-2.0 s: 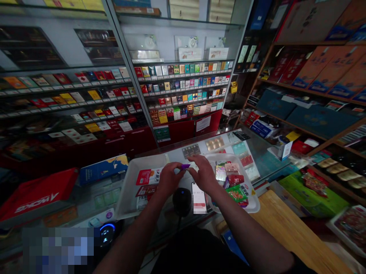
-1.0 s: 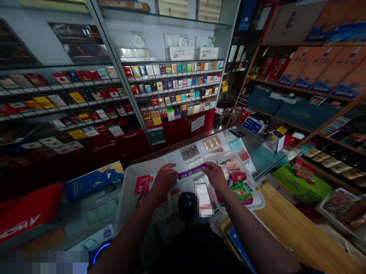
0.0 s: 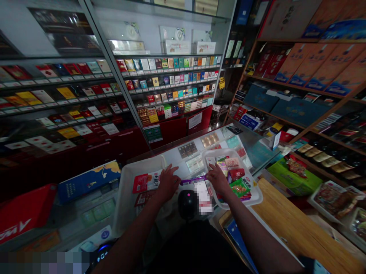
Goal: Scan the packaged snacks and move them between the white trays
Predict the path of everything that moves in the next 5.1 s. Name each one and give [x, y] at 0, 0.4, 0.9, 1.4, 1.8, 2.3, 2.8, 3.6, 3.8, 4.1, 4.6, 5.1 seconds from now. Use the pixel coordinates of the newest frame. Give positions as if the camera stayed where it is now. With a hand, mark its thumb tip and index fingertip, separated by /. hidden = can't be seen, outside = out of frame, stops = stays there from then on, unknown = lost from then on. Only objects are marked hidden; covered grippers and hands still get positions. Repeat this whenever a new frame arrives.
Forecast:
purple snack stick: [193, 180] [189, 178] [163, 180] [152, 192] [155, 187] [144, 189] stops
purple snack stick: hidden hidden hidden hidden hidden hidden hidden [223, 181] [224, 176] [227, 170] [218, 167] [200, 175]
left hand: [179, 183]/[179, 183] [173, 179]/[175, 180] [145, 179]/[148, 181] [132, 191]/[135, 191] [144, 187]/[148, 179] [176, 186]/[176, 175] [205, 186]/[205, 176] [216, 186]/[215, 179] [217, 187]/[216, 179] [216, 181]/[214, 179] [202, 173]/[202, 175] [184, 179]/[183, 180]
right hand: [207, 176]/[206, 179] [203, 174]/[202, 176] [176, 176]/[175, 177] [161, 184]/[162, 180] [166, 184]/[167, 179] [188, 182]/[188, 177] [218, 173]/[216, 173] [222, 172]/[218, 173] [226, 168]/[222, 169] [231, 159]/[229, 162] [228, 161]/[229, 166] [212, 169]/[210, 172]

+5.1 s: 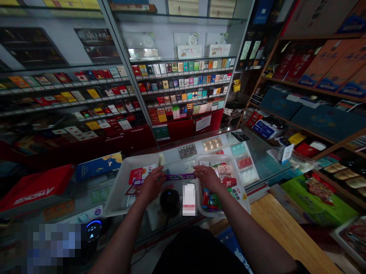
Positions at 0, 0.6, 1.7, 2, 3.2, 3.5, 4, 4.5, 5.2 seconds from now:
purple snack stick: [180, 177] [172, 182] [160, 178] [151, 181] [143, 182] stops
left hand: [167, 178]/[167, 179] [152, 180]/[156, 180] [138, 178]/[142, 176] [129, 181]/[133, 179] [150, 180]/[151, 177] [167, 182]/[168, 177] [195, 194]/[197, 189] [203, 199]/[204, 195] [200, 187]/[201, 187]
right hand: [196, 173]/[193, 175] [183, 179]/[181, 181] [168, 177]/[166, 179] [157, 177]/[158, 180] [167, 178]/[168, 175] [188, 178]/[189, 178] [208, 188]/[205, 186] [206, 189]/[203, 189] [215, 178]/[212, 179]

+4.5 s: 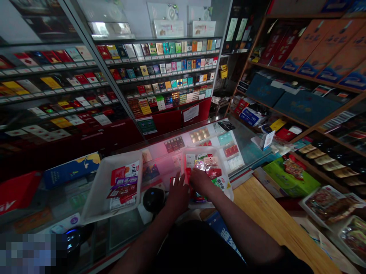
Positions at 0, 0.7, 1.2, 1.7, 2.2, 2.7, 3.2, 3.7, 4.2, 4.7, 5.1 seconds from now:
red snack stick: [189, 179] [192, 179] [177, 172] [162, 175] [155, 180] [153, 181] [152, 179] [131, 183] [122, 191] [124, 190] [125, 189]
left hand: [188, 194]/[189, 190] [185, 182]/[186, 182] [167, 171]/[170, 173] [151, 173]/[153, 175] [142, 176]/[145, 175] [142, 178]/[145, 178] [139, 177]/[143, 176] [120, 181]/[124, 181] [111, 189]/[114, 189] [122, 183]/[124, 177] [144, 179]/[145, 173]
right hand: [191, 183]/[189, 183] [199, 172]/[196, 173] [187, 171]/[184, 172] [172, 172]/[169, 174] [162, 175]/[159, 178] [162, 176]/[159, 175] [158, 175]/[156, 176] [138, 180]/[139, 183] [128, 185]/[131, 183] [135, 181]/[138, 180] [160, 175]/[163, 176]

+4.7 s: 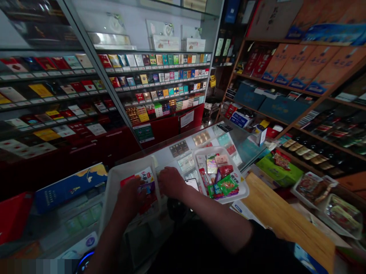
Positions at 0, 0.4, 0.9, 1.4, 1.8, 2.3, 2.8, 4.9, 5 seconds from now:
green and white snack pouch: [228, 185] [228, 185] [228, 185] [234, 180] [233, 179] [228, 173] [215, 163] [189, 160] [189, 161]
left hand: [145, 188]/[144, 183] [167, 181]/[166, 175] [203, 178]/[203, 173] [228, 187]/[230, 181] [229, 185]/[226, 175] [222, 176]/[223, 177] [208, 167]/[209, 169] [188, 161]/[189, 162] [188, 161]/[189, 163]
right hand: [160, 184]/[162, 183] [183, 175]/[185, 176] [217, 170]/[216, 172] [242, 181]/[236, 171] [241, 181]/[236, 169] [237, 172]/[236, 163] [219, 166]/[216, 169] [200, 167]/[199, 171] [197, 171]/[196, 174]

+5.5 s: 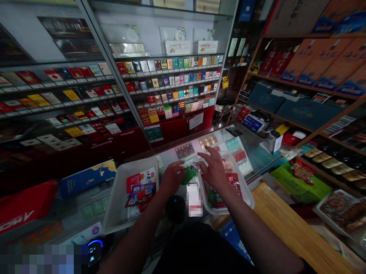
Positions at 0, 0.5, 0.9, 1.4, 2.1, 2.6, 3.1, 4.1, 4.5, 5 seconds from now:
green and white snack pouch: [190, 173] [190, 173] [181, 177] [180, 181] [183, 184] [184, 186] [185, 187] [188, 190] [175, 184] [143, 195]
left hand: [186, 171]/[188, 174] [184, 174]/[186, 174] [168, 176]/[170, 177] [167, 180]/[169, 182] [169, 184]/[171, 185] [169, 186]/[170, 187] [171, 184]/[172, 186] [174, 186]/[176, 187] [159, 179]/[162, 182] [124, 195]/[128, 194]
right hand: [200, 162]/[198, 154] [196, 169]/[194, 171] [193, 170]/[192, 173] [192, 175]/[191, 180] [195, 179]/[194, 183] [196, 183]/[195, 185] [198, 184]/[198, 188] [200, 186]/[200, 191] [186, 181]/[186, 184] [157, 190]/[157, 191]

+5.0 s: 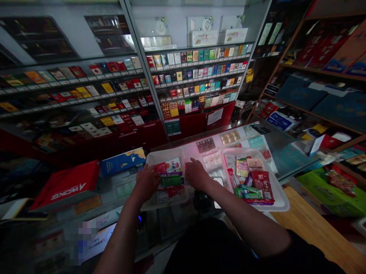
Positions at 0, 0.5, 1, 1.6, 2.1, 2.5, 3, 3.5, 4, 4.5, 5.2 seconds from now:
green and white snack pouch: [172, 181] [165, 190] [165, 193] stops
dark red snack pouch: [262, 185] [262, 185] [262, 185] [262, 185] [253, 178] [257, 177] [259, 179] [255, 173] [245, 169] [228, 158] [235, 168]
left hand: [159, 178]/[161, 178] [152, 186]/[152, 188] [169, 181]/[167, 176] [230, 183]/[230, 177] [252, 192]/[252, 186] [253, 190]/[254, 183] [256, 178]/[256, 180] unknown
right hand: [187, 178]/[186, 178] [180, 183]/[179, 180] [199, 183]/[196, 177] [253, 182]/[250, 179] [266, 177]/[262, 168] [272, 170]/[266, 169] [284, 165]/[280, 168] [281, 162]/[273, 160] [268, 160]/[262, 157] [257, 159]/[252, 163] [247, 163]/[245, 163]

